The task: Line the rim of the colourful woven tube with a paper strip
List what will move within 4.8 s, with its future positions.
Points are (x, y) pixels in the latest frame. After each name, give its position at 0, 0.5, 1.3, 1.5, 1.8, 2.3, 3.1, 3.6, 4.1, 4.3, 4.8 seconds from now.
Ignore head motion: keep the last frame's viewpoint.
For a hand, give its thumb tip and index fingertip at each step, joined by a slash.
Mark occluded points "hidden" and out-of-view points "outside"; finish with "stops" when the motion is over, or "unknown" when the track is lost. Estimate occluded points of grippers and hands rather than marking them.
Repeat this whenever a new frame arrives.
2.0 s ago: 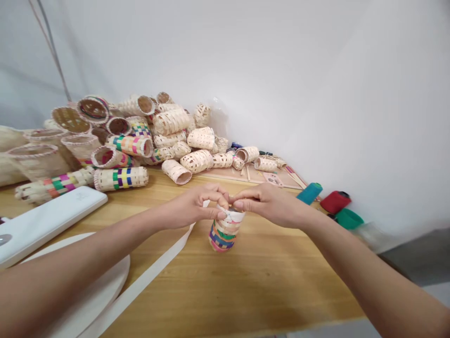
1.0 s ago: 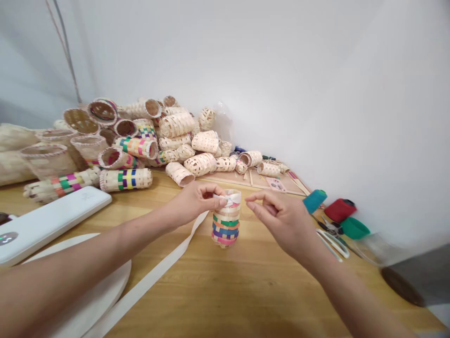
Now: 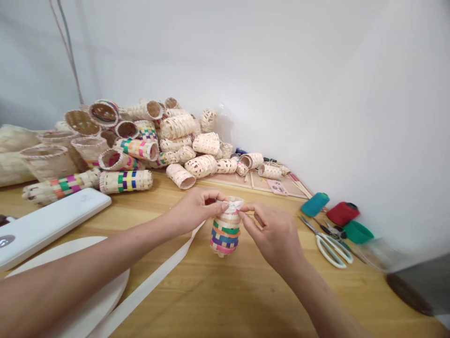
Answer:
colourful woven tube: (226, 230) (225, 233) (222, 235) (223, 237) (222, 239) (224, 238) (225, 237) (224, 234) (225, 228) (226, 228) (222, 226)
needle with thread: (240, 211) (241, 210) (236, 211) (235, 213) (234, 212) (234, 212) (234, 209) (236, 205) (246, 200) (246, 206) (236, 205)
left hand: (231, 207)/(231, 212) (232, 210)/(232, 213) (234, 205)/(226, 215) (235, 210)/(225, 214) (232, 213)/(224, 216) (232, 209)/(226, 216) (230, 208)/(225, 213) (230, 207)/(226, 212) (231, 205)/(230, 210) (230, 207)/(233, 207) (224, 202)/(228, 192)
right hand: (244, 212)/(240, 212) (242, 211)/(242, 218) (240, 215)/(235, 216) (239, 215)/(234, 216) (236, 215)/(234, 221) (236, 215)/(235, 219) (237, 213)/(235, 218) (237, 207)/(235, 210) (251, 205)/(245, 201) (249, 210)/(243, 209) (238, 208)/(237, 213)

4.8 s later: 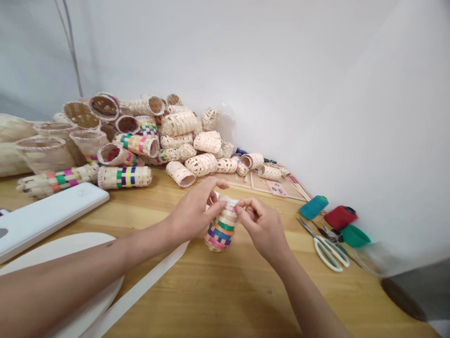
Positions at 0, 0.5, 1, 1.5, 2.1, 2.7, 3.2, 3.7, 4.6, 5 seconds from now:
colourful woven tube: (221, 226) (214, 240) (212, 242) (211, 242) (212, 245) (223, 242) (224, 224) (225, 228) (229, 225) (229, 223)
short white paper strip: (230, 204) (227, 209) (227, 210) (226, 211) (222, 214) (227, 213) (229, 211) (229, 221) (234, 222) (236, 214)
needle with thread: (236, 206) (230, 208) (229, 210) (231, 212) (231, 213) (231, 215) (241, 216) (238, 221) (240, 218) (246, 216)
left hand: (224, 202)/(228, 192) (224, 210)/(224, 213) (222, 211)/(223, 216) (221, 207)/(222, 212) (219, 216)/(229, 205) (227, 215)/(237, 196) (230, 214)/(243, 194) (232, 223)/(250, 202) (234, 218)/(240, 222) (233, 211)/(229, 221)
right hand: (238, 209)/(237, 214) (232, 212)/(230, 216) (231, 212)/(230, 219) (232, 213)/(231, 219) (231, 214)/(230, 221) (234, 217)/(228, 220) (244, 214)/(239, 202) (240, 220)/(237, 222) (243, 219)/(242, 225) (237, 218)/(244, 215)

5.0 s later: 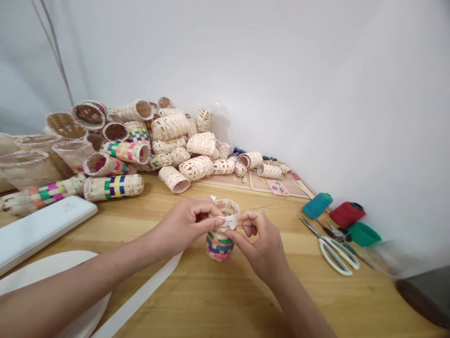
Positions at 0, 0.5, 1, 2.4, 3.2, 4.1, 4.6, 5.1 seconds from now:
colourful woven tube: (221, 233) (223, 231) (223, 227) (221, 224) (220, 222) (223, 240) (225, 211) (226, 215)
short white paper strip: (229, 223) (224, 218) (227, 217) (225, 212) (222, 211) (230, 234) (229, 226) (228, 236)
needle with thread: (240, 223) (232, 222) (234, 220) (229, 216) (226, 217) (242, 197) (257, 191) hidden
left hand: (225, 219)/(221, 230) (226, 219)/(221, 228) (225, 218)/(221, 228) (225, 214)/(222, 225) (224, 215)/(220, 223) (227, 238)/(221, 243) (222, 224)/(218, 235) (224, 231)/(221, 243)
right hand: (230, 226)/(238, 223) (235, 224)/(228, 225) (234, 224)/(230, 227) (230, 223)/(225, 224) (241, 227)/(230, 215) (241, 199)/(251, 209) (265, 196)/(250, 189) (248, 223)/(237, 232)

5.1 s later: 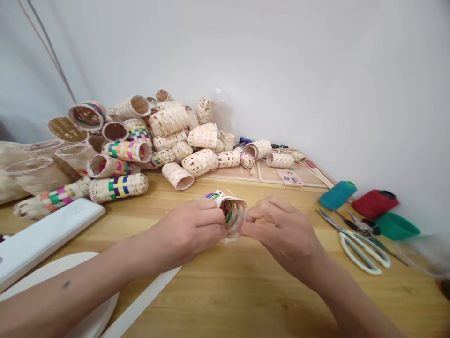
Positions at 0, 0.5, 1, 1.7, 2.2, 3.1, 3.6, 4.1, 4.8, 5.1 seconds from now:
colourful woven tube: (229, 215) (233, 225) (235, 233) (232, 243) (227, 237) (235, 230) (241, 232) stops
short white paper strip: (231, 238) (232, 246) (233, 254) (228, 260) (230, 249) (235, 250) (241, 256) stops
left hand: (225, 233)/(223, 246) (228, 243)/(233, 249) (228, 254)/(236, 261) (229, 260)/(231, 272) (228, 245)/(229, 256) (231, 248)/(233, 257) (236, 252)/(238, 263) (233, 251)/(235, 264) (230, 251)/(231, 266) (231, 250)/(230, 266)
right hand: (253, 223)/(241, 233) (255, 224)/(244, 238) (249, 229)/(240, 247) (237, 240)/(239, 259) (234, 237)/(234, 251) (249, 225)/(245, 241) (256, 228)/(246, 246) (253, 232)/(245, 252) (256, 229)/(246, 249) (256, 229)/(246, 247)

